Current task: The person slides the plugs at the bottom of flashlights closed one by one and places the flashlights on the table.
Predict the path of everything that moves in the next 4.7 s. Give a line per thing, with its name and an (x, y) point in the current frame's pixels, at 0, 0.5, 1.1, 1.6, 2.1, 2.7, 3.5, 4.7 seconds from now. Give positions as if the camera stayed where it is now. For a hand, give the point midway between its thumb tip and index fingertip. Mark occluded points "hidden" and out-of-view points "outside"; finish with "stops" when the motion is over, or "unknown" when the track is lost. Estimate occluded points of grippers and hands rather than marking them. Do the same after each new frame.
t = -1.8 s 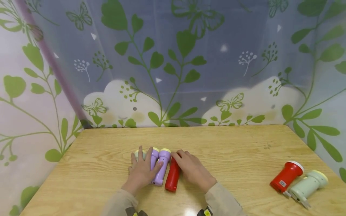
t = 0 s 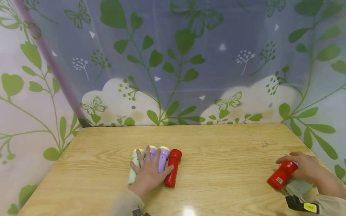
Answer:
red flashlight with white rim: (283, 173) (278, 172) (279, 161) (266, 160) (230, 174) (213, 179) (213, 177) (201, 169)
left hand: (166, 154) (166, 155) (165, 150) (183, 151) (211, 179) (220, 186) (215, 184) (177, 151)
right hand: (280, 165) (276, 169) (270, 159) (254, 156) (216, 169) (200, 174) (201, 170) (198, 162)

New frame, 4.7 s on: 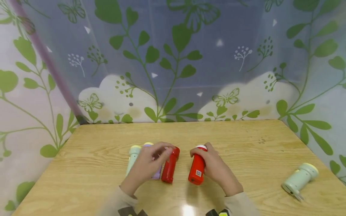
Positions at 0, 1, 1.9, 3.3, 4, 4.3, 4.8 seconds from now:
red flashlight with white rim: (198, 166) (181, 167) stops
pale green flashlight with yellow rim: (299, 178) (299, 178) (299, 178) hidden (245, 157) (221, 160) (208, 166)
left hand: (173, 148) (156, 147) (159, 149) unknown
right hand: (195, 158) (184, 156) (207, 148) unknown

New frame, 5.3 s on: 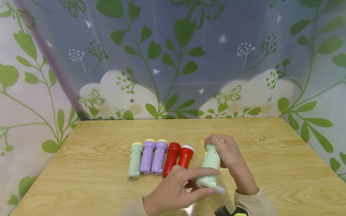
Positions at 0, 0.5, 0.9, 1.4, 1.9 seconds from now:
pale green flashlight with yellow rim: (210, 166) (210, 166) (211, 166) (211, 166) (196, 171)
left hand: (213, 181) (213, 181) (207, 174) (199, 167) (170, 149)
right hand: (206, 143) (205, 142) (208, 142) (205, 142) (195, 148)

